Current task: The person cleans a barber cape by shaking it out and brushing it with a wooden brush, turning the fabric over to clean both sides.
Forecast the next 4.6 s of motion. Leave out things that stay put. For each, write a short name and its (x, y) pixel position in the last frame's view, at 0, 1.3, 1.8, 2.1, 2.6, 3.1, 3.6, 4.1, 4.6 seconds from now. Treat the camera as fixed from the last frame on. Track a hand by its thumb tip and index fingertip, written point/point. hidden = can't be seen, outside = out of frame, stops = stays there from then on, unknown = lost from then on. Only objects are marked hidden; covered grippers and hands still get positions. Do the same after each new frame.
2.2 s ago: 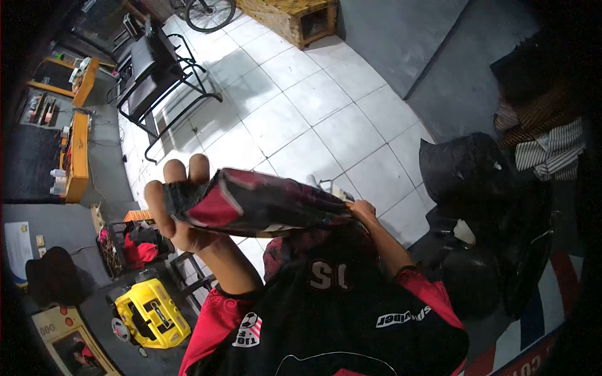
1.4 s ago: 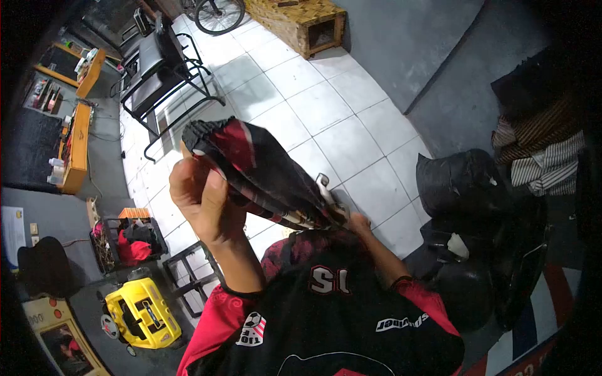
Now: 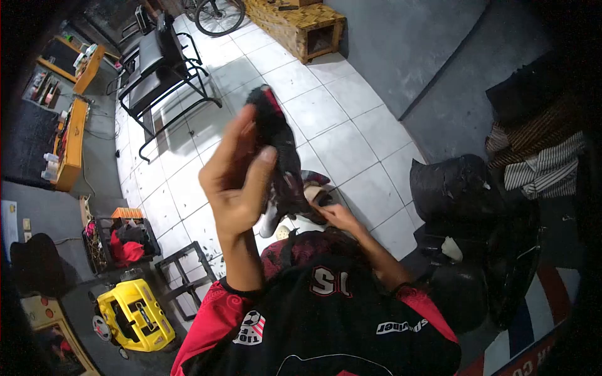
patterned barber cape: (282, 164) (314, 169) (319, 179) (330, 175) (313, 176) (307, 177) (322, 190) (306, 207) (306, 190)
wooden brush: (313, 196) (327, 139) (341, 197) (359, 132) (345, 186) (322, 199) (337, 143) (349, 177) (356, 127)
left hand: (266, 154)/(250, 113) (308, 149)/(303, 129) (296, 137)/(279, 138) (321, 132)/(308, 141) (287, 135)/(282, 149) (286, 123)/(284, 143) (332, 199)/(316, 197) (259, 228)/(256, 216) (238, 160)/(236, 156)
right hand: (321, 212)/(322, 210) (333, 195)/(330, 191) (347, 210)/(353, 216) (352, 190)/(344, 197) (355, 202)/(356, 210) (327, 213)/(328, 207) (321, 201)/(334, 182) (366, 223)/(366, 208) (382, 162)/(384, 154)

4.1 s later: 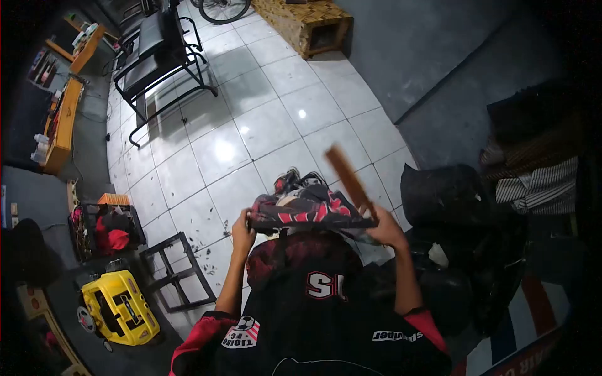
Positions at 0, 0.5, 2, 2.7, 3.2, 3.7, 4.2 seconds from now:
patterned barber cape: (303, 207) (304, 190) (301, 201) (300, 237) (302, 244) (302, 215) (306, 176)
wooden brush: (350, 180) (360, 130) (349, 220) (337, 246) (342, 231) (346, 186) (379, 161)
left hand: (252, 225)/(250, 212) (235, 153)/(234, 149) (251, 245)/(253, 235) (253, 262)/(245, 269) (265, 261)/(264, 265) (248, 206)/(247, 209) (234, 183)/(232, 166)
right hand: (363, 228)/(365, 212) (383, 167)/(384, 159) (362, 247)/(358, 242) (349, 259)/(346, 264) (344, 250)/(346, 251) (361, 207)/(362, 203) (379, 190)/(381, 187)

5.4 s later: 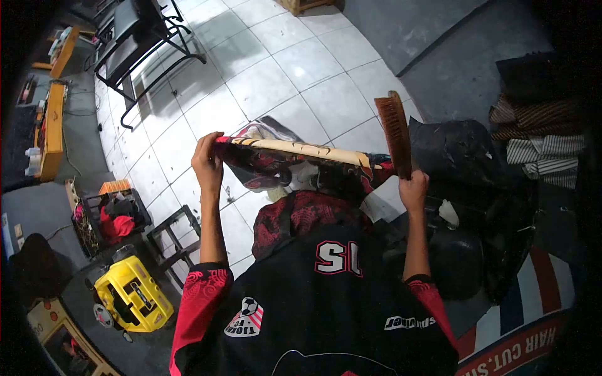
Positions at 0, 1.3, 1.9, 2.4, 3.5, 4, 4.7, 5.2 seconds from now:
patterned barber cape: (299, 162) (279, 152) (277, 163) (263, 164) (308, 172) (300, 110) (300, 177) (309, 169)
wooden brush: (396, 134) (364, 157) (383, 158) (352, 172) (403, 132) (474, 136) (412, 136) (438, 127)
left hand: (215, 147)/(219, 132) (196, 152)/(199, 135) (178, 150)/(177, 138) (185, 153)/(189, 135) (235, 171)/(231, 150) (167, 117)/(148, 106) (194, 172)/(196, 158) (208, 173)/(208, 154)
right hand: (403, 171)/(404, 164) (400, 176)/(401, 168) (375, 204)/(375, 202) (381, 203)/(383, 193) (402, 174)/(404, 163) (448, 135)/(459, 126) (419, 173)/(421, 160) (434, 165)/(438, 157)

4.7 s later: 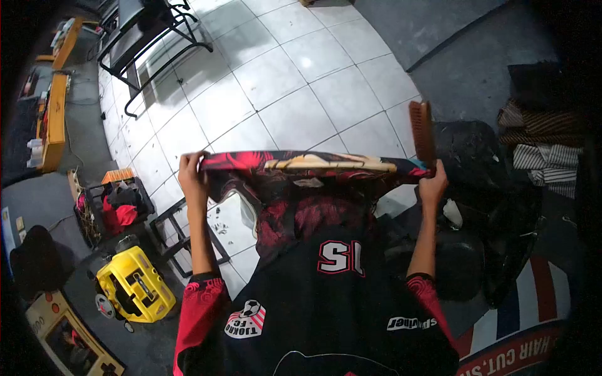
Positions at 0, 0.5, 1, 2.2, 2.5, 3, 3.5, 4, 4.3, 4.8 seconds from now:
patterned barber cape: (310, 174) (319, 166) (310, 175) (386, 126) (410, 134) (398, 51) outside outside outside outside
wooden brush: (423, 136) (450, 129) (376, 189) (404, 108) (395, 119) (378, 137) (368, 7) (388, 44) outside (418, 53)
left hand: (200, 165)/(204, 151) (216, 167)/(216, 148) (254, 208)/(245, 197) (386, 126)/(389, 133) (388, 142)/(389, 142) (370, 21)/(374, 20) outside outside outside outside
right hand: (429, 174)/(432, 162) (444, 167)/(448, 159) (374, 218)/(373, 217) (405, 158)/(411, 150) (408, 161)/(413, 154) (386, 154)/(388, 157) (360, 32)/(355, 35) (392, 69)/(385, 73) (389, 28)/(387, 26) (419, 79)/(415, 80)

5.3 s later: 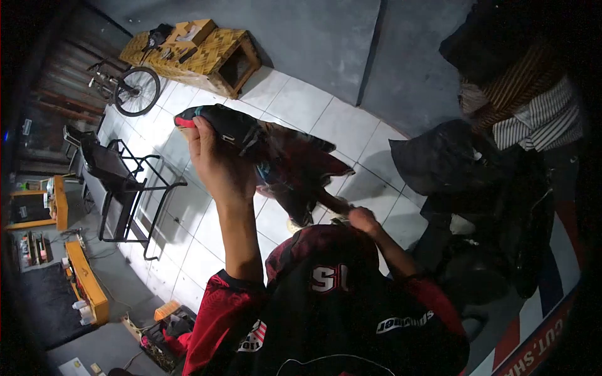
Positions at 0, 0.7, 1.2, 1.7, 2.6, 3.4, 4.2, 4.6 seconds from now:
patterned barber cape: (273, 158) (293, 143) (297, 150) (251, 144) (265, 151) (259, 147) (259, 156) (272, 144)
wooden brush: (329, 199) (317, 179) (341, 122) (363, 207) (359, 203) (355, 180) (354, 189) (300, 140)
left hand: (199, 121)/(214, 112) (235, 109)/(229, 95) (264, 115)/(271, 115) (163, 112)/(175, 97) (210, 117)/(216, 112) (199, 123)/(213, 116) (198, 131)/(207, 122) (244, 125)/(252, 117)
right hand: (346, 215)/(350, 217) (333, 204)/(330, 191) (339, 180)/(342, 174) (370, 218)/(370, 218) (359, 218)/(362, 217) (356, 198)/(357, 198) (355, 204)/(357, 195) (316, 185)/(313, 180)

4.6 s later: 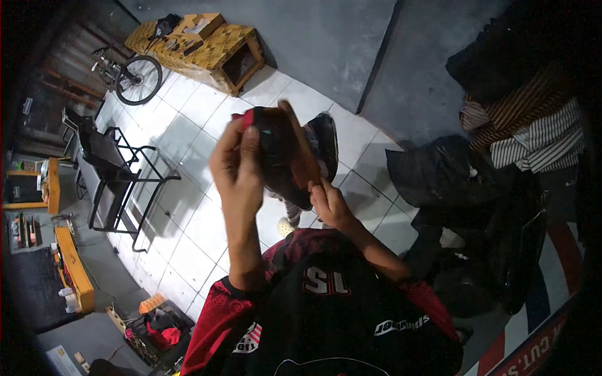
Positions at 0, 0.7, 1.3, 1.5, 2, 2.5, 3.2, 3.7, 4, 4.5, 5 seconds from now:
patterned barber cape: (277, 150) (281, 160) (247, 147) (273, 150) (257, 150) (277, 151) (278, 164) (257, 170) (286, 156) (258, 170) (267, 165)
wooden brush: (301, 146) (345, 122) (347, 205) (327, 138) (337, 209) (294, 175) (311, 138) (342, 209) (337, 137) (331, 217) (283, 161)
left hand: (252, 129)/(260, 121) (242, 128)/(254, 120) (179, 132)/(189, 110) (243, 134)/(242, 117) (192, 139)/(195, 123) (256, 138)/(259, 143) (266, 151)/(257, 163) (200, 164)/(188, 146) (267, 142)/(256, 158) (215, 154)/(201, 153) (247, 123)/(246, 139)
right hand: (314, 192)/(311, 187) (344, 176)/(336, 184) (350, 220)/(353, 219) (329, 192)/(330, 189) (350, 225)/(354, 223) (300, 198)/(300, 188) (323, 191)/(314, 190) (356, 230)/(359, 225) (334, 192)/(330, 185) (339, 215)/(342, 208) (299, 205)/(296, 192)

